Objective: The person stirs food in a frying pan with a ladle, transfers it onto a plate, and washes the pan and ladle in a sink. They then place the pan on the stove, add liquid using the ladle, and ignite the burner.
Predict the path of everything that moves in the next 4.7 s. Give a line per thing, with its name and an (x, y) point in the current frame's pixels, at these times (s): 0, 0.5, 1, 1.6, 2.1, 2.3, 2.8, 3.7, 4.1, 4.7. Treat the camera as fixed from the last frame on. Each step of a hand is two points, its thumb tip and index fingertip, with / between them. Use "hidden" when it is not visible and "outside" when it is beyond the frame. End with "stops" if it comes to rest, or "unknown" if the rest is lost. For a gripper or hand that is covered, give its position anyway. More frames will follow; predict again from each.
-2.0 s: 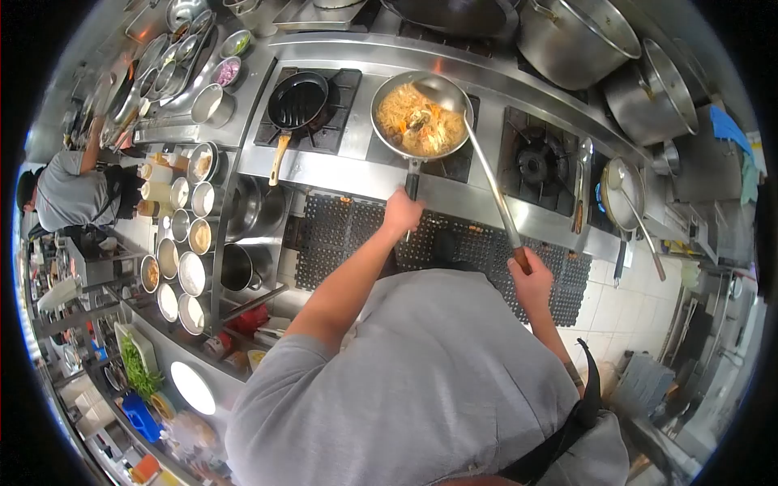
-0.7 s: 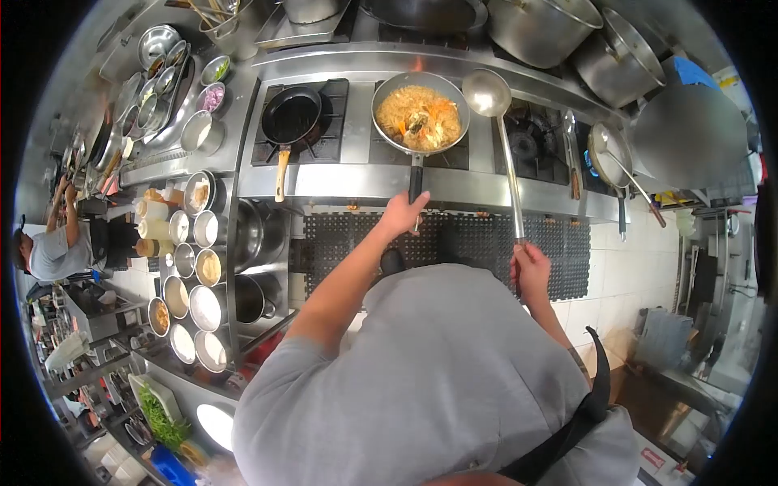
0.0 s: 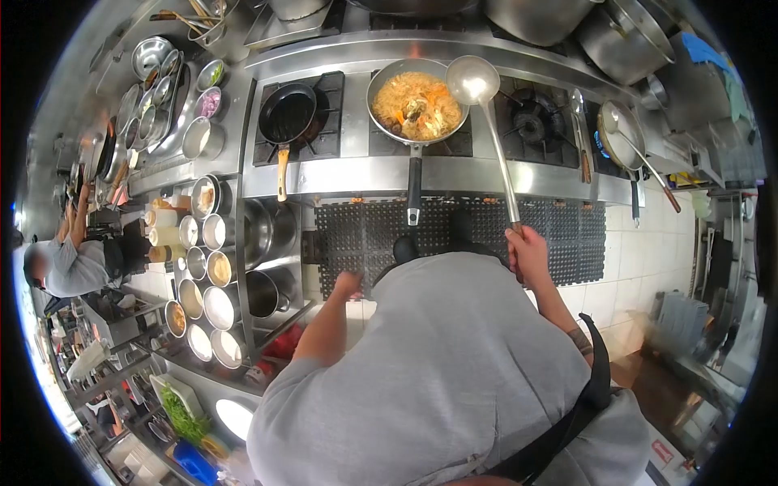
steel ladle with brown wooden handle: (501, 158) (502, 154) (514, 155) (517, 128) stops
steel ladle with dark wooden handle: (646, 162) (646, 162) (646, 162) (646, 162) (646, 162) (646, 162) (642, 155) (649, 182) (640, 166) (634, 159)
left hand: (365, 273)/(363, 284) (389, 236)/(387, 246) (366, 266)/(365, 277) (360, 280)/(355, 281) (388, 276)/(387, 283) (406, 268)/(401, 268) (504, 243)/(497, 252) (645, 211)/(637, 213) (627, 232)/(618, 235) (639, 221)/(634, 224)
right hand: (508, 231)/(512, 240) (510, 235)/(514, 243) (510, 222)/(513, 230) (518, 189)/(524, 188) (575, 275)/(577, 272) (636, 250)/(637, 247) (671, 200)/(675, 190) (682, 211)/(678, 211) (680, 201)/(677, 203) (680, 196)/(675, 193)

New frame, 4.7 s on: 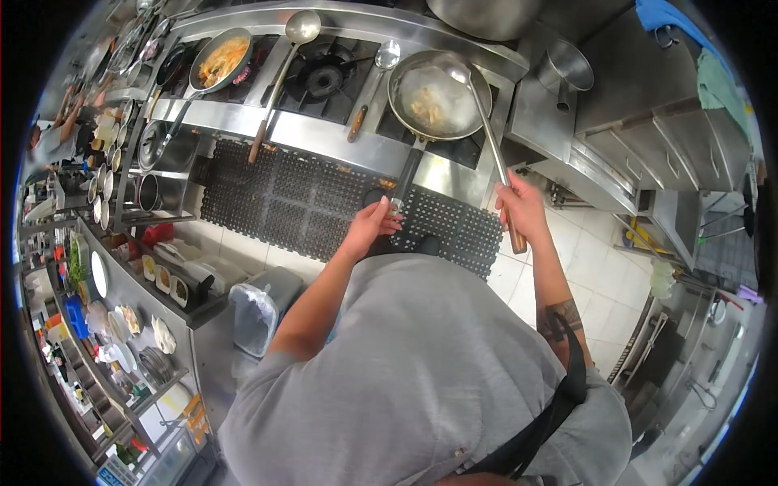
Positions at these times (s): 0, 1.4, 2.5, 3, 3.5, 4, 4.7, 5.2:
steel ladle with dark wooden handle: (492, 143) (473, 139) (441, 132) stops
left hand: (385, 199)/(396, 207) (337, 295)/(332, 296) (288, 325)/(289, 327) (224, 292)/(229, 298) (199, 262)/(203, 265) (164, 235)/(166, 237) (158, 192)/(161, 195) (157, 207)/(161, 209)
right hand: (498, 185)/(494, 180) (474, 186)/(473, 187) (235, 254)/(223, 234) (177, 222)/(175, 214) (169, 196)/(173, 192) (146, 192)/(153, 187) (228, 197)/(228, 191) (229, 170)/(232, 171)

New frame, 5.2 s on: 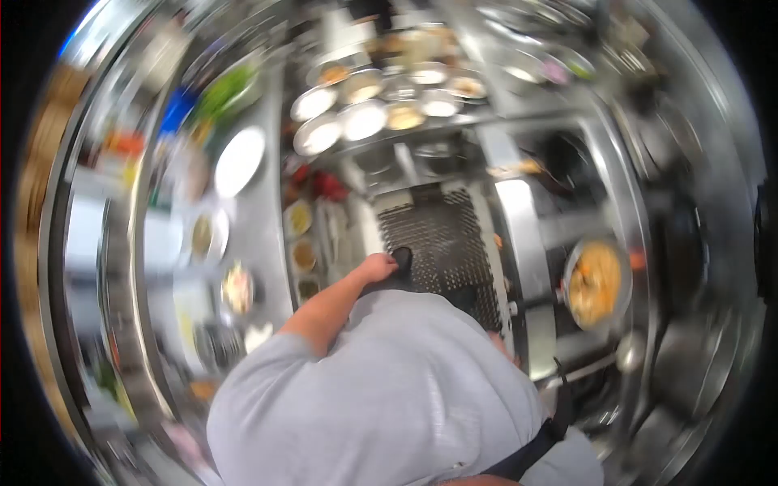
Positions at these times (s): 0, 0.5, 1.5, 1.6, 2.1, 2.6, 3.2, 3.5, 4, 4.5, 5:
grey frying pan with rice: (594, 286) (594, 286) (594, 286) (594, 286) (594, 286) (591, 288) (572, 288) (584, 285) (586, 284) (578, 285) (588, 283)
steel ladle with brown wooden handle: (590, 368) (590, 368) (590, 368) (590, 368) (589, 380) (596, 402) (578, 381) (570, 368) (559, 353) (546, 352) (566, 360)
left hand: (396, 267)/(395, 266) (370, 291)/(368, 294) (360, 296)/(360, 298) (364, 302)/(364, 303) (502, 300)/(501, 310) (527, 331)/(526, 325) (500, 315)/(497, 309) (520, 317)/(514, 311) (516, 311)/(514, 303) (503, 313)/(501, 304) (523, 310)/(519, 302)
right hand: (482, 338)/(481, 337) (496, 328)/(496, 331) (514, 404)/(518, 418) (523, 408)/(524, 423) (534, 394)/(535, 396) (515, 424)/(516, 430) (488, 410)/(488, 416) (488, 423)/(501, 422) (510, 412)/(532, 405) (492, 408)/(514, 403) (501, 409)/(524, 407)

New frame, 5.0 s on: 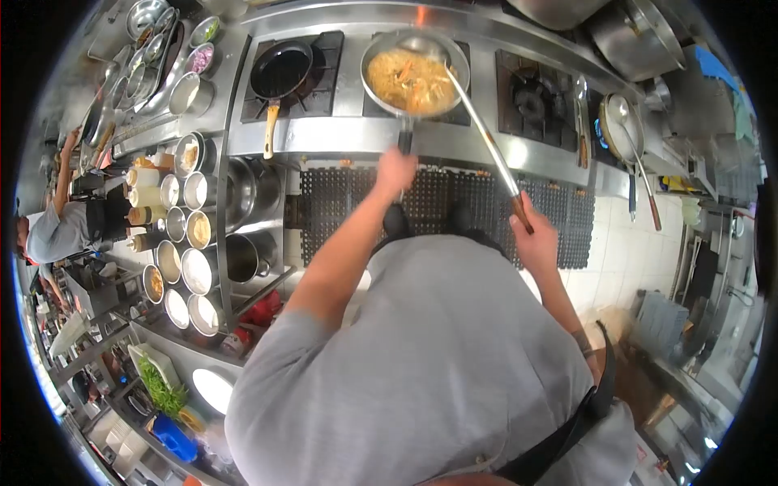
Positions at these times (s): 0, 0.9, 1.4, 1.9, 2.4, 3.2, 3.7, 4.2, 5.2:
steel ladle with brown wooden handle: (481, 126) (488, 98) (530, 104) (514, 112) stops
left hand: (413, 159)/(404, 162) (421, 150)/(412, 150) (394, 259)/(378, 269) (463, 305)/(457, 307) (460, 311)/(456, 310) (401, 312)/(402, 314) (408, 319)/(407, 321) (434, 320)/(430, 314) (429, 289)/(424, 292)
right hand: (513, 219)/(522, 191) (490, 181)/(493, 192) (530, 167)/(533, 172) (507, 162)/(518, 175) (499, 201)/(515, 199) (506, 228)/(518, 225) (501, 237)/(515, 241) (517, 213)/(526, 218) (535, 222)/(538, 226)

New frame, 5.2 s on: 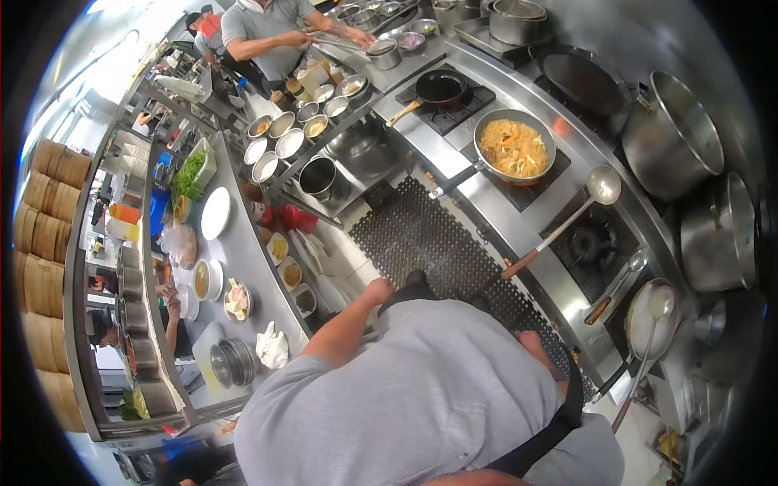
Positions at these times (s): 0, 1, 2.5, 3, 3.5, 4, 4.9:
grey frying pan with rice: (513, 147) (511, 146) (514, 145) (514, 145) (512, 144) (512, 142) (494, 150)
left hand: (392, 290)/(389, 292) (443, 182)/(444, 200) (469, 196)/(466, 194) (469, 197)/(465, 195) (468, 197)/(464, 195) (472, 194)/(466, 192) (453, 204)/(450, 202)
right hand: (513, 334)/(513, 341) (478, 334)/(479, 343) (474, 342)/(477, 342) (473, 341)/(476, 340) (474, 333)/(475, 337) (481, 323)/(484, 330) (470, 331)/(474, 337)

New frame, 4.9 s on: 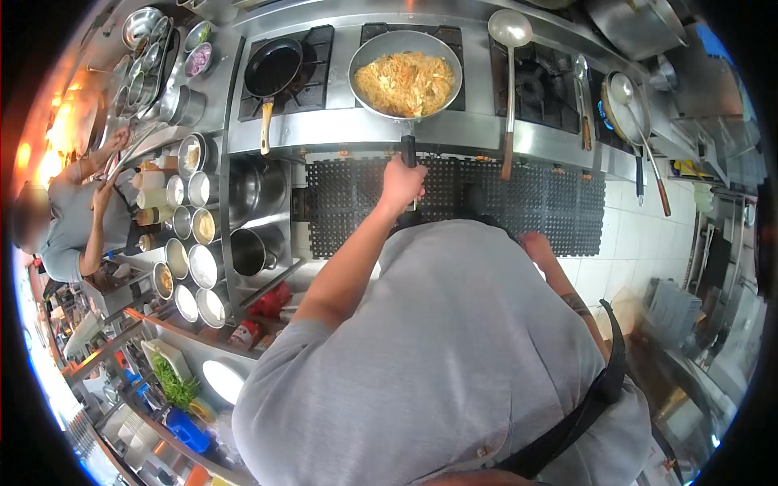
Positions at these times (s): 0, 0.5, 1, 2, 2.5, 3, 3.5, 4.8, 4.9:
grey frying pan with rice: (405, 78) (406, 59) stops
left hand: (424, 167)/(418, 167) (424, 143)/(418, 146) (384, 137)/(392, 156) (419, 146)/(408, 142) (480, 185)/(478, 180) (451, 227)/(445, 226) (530, 186)/(523, 191) (577, 220)/(569, 223) (569, 225)/(561, 227)
right hand: (517, 242)/(522, 243) (521, 252)/(522, 248) (523, 253)/(525, 249) (520, 242)/(524, 248) (538, 270)/(539, 272) (588, 278)/(585, 285) (677, 196)/(670, 193) (687, 201)/(687, 186) (687, 197)/(687, 182)

